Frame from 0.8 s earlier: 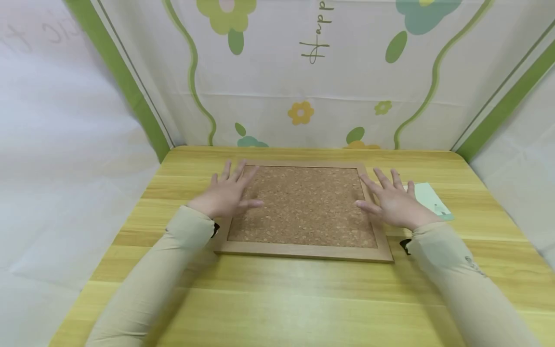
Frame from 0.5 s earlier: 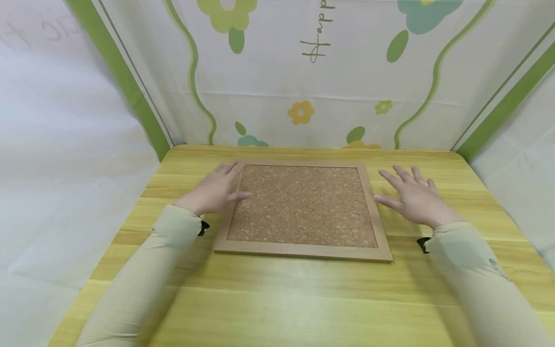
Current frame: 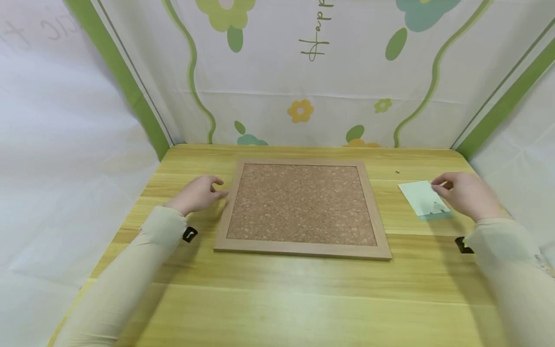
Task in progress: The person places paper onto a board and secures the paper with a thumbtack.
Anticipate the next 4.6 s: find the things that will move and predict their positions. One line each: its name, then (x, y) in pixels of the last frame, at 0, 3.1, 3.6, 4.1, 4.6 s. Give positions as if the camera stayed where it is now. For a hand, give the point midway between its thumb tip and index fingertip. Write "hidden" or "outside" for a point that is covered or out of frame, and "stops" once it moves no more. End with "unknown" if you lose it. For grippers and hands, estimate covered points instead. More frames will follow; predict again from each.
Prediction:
pale green note paper: (424, 200) (428, 182) (400, 175) (361, 184) (327, 190)
left hand: (223, 188) (226, 213) (225, 213) (243, 204) (288, 204)
right hand: (434, 187) (442, 189) (406, 185) (368, 191) (333, 198)

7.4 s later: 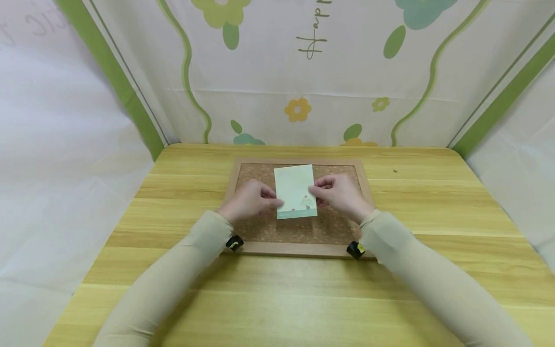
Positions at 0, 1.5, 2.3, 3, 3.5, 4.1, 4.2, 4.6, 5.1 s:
pale green note paper: (296, 192) (300, 205) stops
right hand: (310, 191) (315, 208) (328, 197) (409, 169) (412, 171) (399, 168) (399, 168) (399, 170) (397, 163)

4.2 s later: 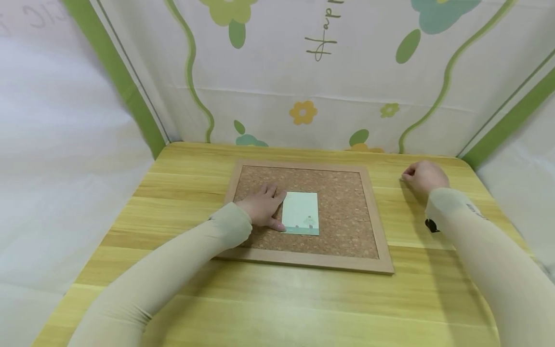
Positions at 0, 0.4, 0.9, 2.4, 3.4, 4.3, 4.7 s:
small metal thumbtack: (401, 179) (400, 180) (400, 172) (337, 207) (304, 217) (303, 210) (298, 214)
right hand: (406, 177) (406, 179) (405, 172) (340, 210) (307, 221) (305, 211) (300, 215)

